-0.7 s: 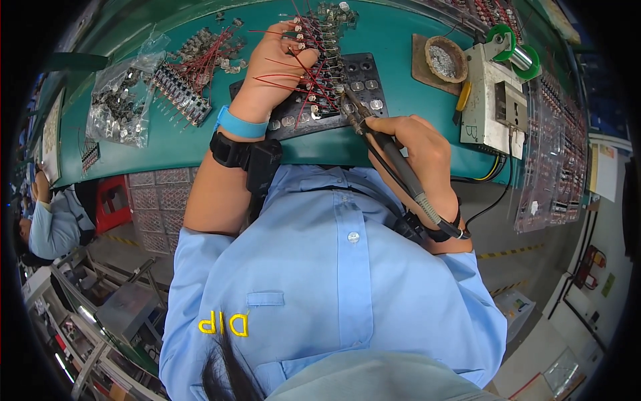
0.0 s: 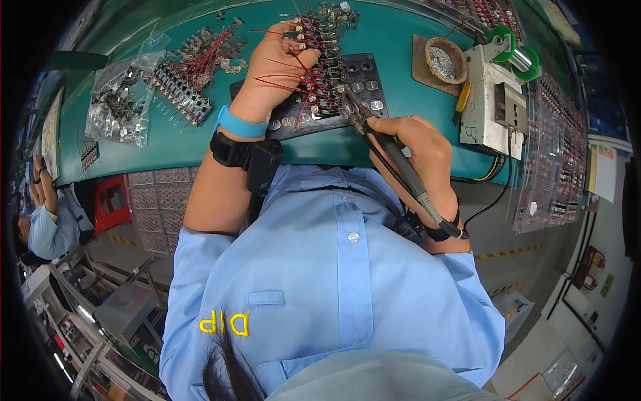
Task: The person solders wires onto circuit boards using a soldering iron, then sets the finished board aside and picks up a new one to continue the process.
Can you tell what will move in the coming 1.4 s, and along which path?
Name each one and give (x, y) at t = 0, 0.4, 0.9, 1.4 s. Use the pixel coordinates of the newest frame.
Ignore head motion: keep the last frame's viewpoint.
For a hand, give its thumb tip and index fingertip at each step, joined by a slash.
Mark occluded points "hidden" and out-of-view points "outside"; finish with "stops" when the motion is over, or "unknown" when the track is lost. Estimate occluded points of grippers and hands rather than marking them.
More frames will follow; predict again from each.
soldering iron: (394, 156) (455, 140) (448, 146) (426, 159)
right hand: (376, 139)/(373, 123) (434, 115)/(442, 98) (429, 125)/(440, 107) (404, 137)/(410, 120)

